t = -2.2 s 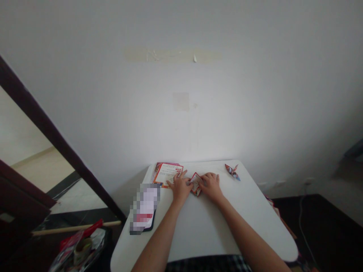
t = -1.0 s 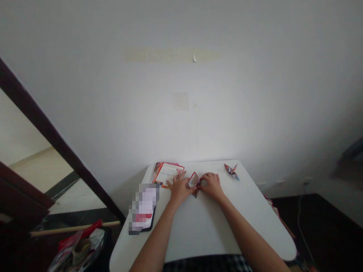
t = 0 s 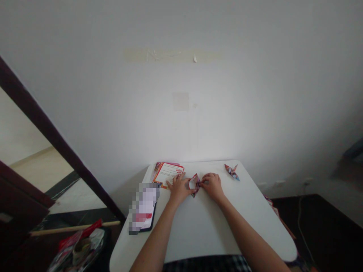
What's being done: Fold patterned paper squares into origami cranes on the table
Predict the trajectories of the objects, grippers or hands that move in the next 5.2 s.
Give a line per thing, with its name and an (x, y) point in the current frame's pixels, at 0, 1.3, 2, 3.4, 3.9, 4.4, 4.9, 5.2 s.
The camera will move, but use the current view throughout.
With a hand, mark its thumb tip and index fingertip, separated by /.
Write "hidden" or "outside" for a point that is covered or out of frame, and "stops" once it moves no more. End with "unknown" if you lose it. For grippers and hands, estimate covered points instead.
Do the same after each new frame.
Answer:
left hand: (195, 190)/(191, 180) (198, 194)/(193, 184) (199, 195)/(194, 184) (201, 196)/(197, 185) (201, 195)/(197, 185) (197, 189)/(192, 182) (191, 188)/(193, 183) (191, 186)/(192, 184)
right hand: (200, 184)/(201, 184) (202, 180)/(202, 181) (202, 179)/(202, 178) (203, 176)/(202, 175) (204, 175)/(202, 174) (202, 182)/(201, 181) stops

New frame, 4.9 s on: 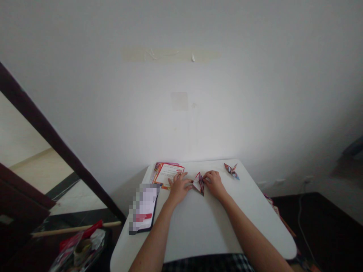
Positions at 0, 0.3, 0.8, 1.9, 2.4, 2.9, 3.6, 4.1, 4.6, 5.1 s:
partly folded patterned origami paper: (199, 183) (198, 184) (197, 184) (198, 185) (198, 185) (199, 190) stops
right hand: (204, 180)/(203, 179) (203, 181)/(202, 181) (202, 182)/(201, 182) (196, 188)/(201, 181) (199, 194)/(201, 182) (201, 181)/(199, 178) (201, 179)/(200, 178) (202, 181)/(200, 181) (201, 182)/(200, 182) (200, 184)/(199, 183)

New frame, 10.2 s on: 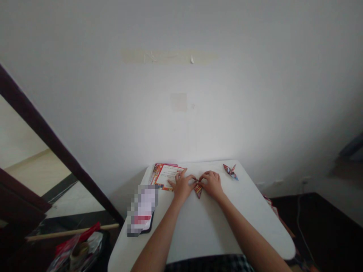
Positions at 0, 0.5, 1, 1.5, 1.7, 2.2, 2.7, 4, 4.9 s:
left hand: (196, 182)/(195, 181) (194, 184)/(195, 182) (194, 184)/(195, 182) (196, 184)/(195, 182) (196, 183)/(195, 181) (196, 186)/(194, 181) (199, 192)/(195, 181) (195, 188)/(193, 182) (193, 183)/(193, 182)

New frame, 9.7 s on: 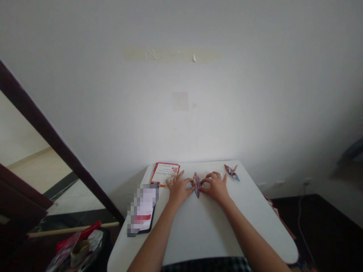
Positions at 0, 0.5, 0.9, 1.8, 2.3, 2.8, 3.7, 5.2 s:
partly folded patterned origami paper: (197, 184) (196, 183) (196, 182) (195, 186) (195, 184) (201, 174) (198, 184) (198, 185)
left hand: (195, 188)/(193, 182) (197, 190)/(193, 181) (193, 187)/(192, 183) (190, 183)/(190, 179) (188, 183)/(188, 181) (189, 180)/(188, 173) (194, 185)/(194, 180) (194, 188)/(194, 183)
right hand: (200, 188)/(202, 183) (201, 186)/(201, 181) (201, 192)/(201, 181) (201, 191)/(199, 183) (202, 188)/(202, 184) (208, 179)/(208, 179) (201, 187)/(199, 182) (203, 183)/(202, 183)

